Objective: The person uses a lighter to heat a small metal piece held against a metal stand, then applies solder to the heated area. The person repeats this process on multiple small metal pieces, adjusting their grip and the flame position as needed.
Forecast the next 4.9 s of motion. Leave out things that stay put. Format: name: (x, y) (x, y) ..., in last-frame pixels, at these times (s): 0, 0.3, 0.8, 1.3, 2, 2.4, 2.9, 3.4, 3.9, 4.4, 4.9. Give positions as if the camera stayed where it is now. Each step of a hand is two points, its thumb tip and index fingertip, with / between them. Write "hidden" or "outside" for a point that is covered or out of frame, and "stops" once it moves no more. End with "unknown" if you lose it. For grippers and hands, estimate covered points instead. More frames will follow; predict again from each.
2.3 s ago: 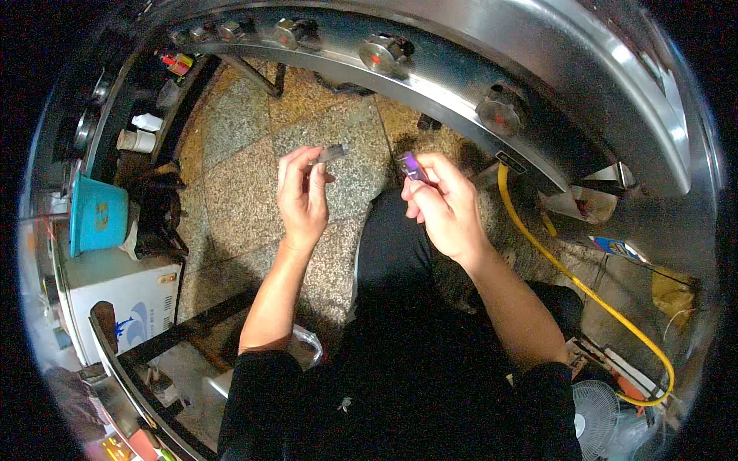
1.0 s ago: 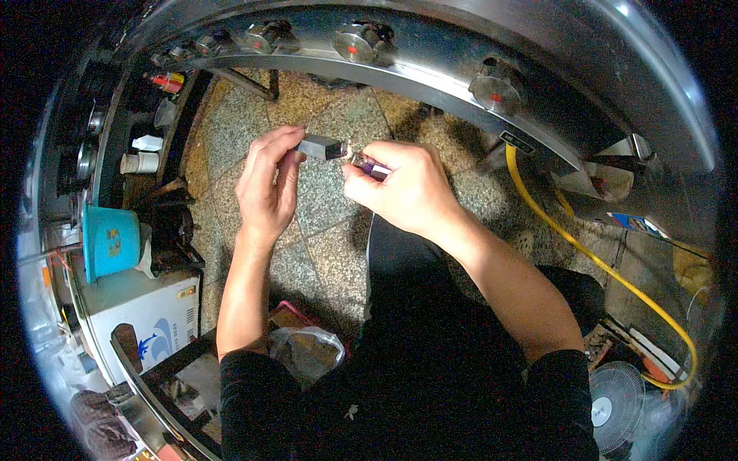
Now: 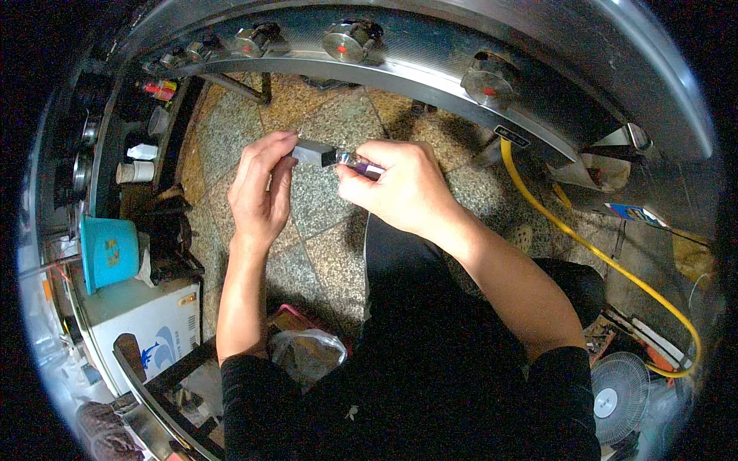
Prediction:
right hand: (345, 173)/(360, 172) (349, 186)/(372, 190) (348, 182)/(374, 186) (350, 178)/(371, 182) (352, 176)/(373, 179) stops

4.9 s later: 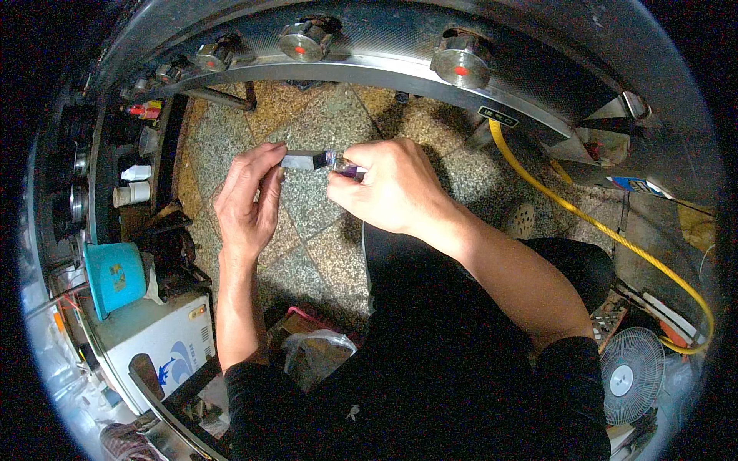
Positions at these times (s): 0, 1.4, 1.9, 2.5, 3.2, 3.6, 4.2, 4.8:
flat gray metal piece: (302, 160) (272, 163) (269, 178) (220, 100) hidden hidden hidden outside
purple lighter: (354, 171) (382, 172) (392, 164) (396, 164) (441, 180) (441, 197) stops
left hand: (279, 169)/(280, 151) (259, 173)/(266, 155) (248, 181)/(269, 159) (209, 121)/(207, 101) unknown
right hand: (335, 177)/(359, 178) (361, 178)/(381, 177) (367, 170)/(373, 165) (372, 171)/(397, 182) (424, 188)/(427, 182) (427, 203)/(440, 203) (434, 201)/(448, 201) (430, 203)/(446, 202)

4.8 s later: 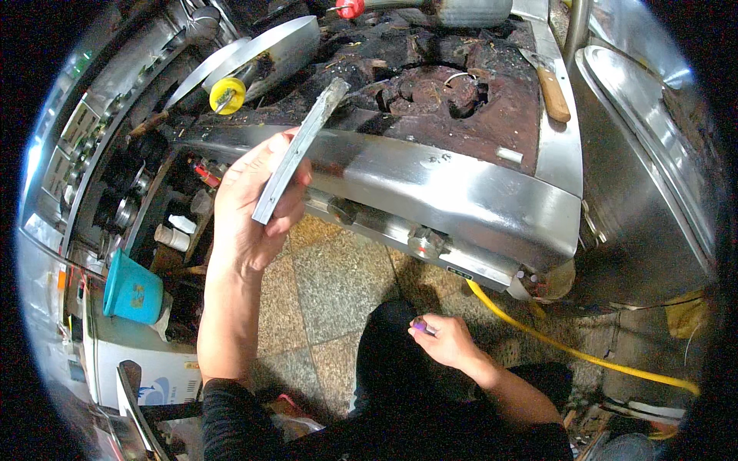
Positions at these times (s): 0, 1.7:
flat gray metal piece: (300, 148) (226, 90)
purple lighter: (423, 327) (580, 372)
left hand: (272, 139)/(303, 132) (205, 127)/(204, 99)
right hand: (410, 330)/(424, 332) (517, 401)/(513, 396)

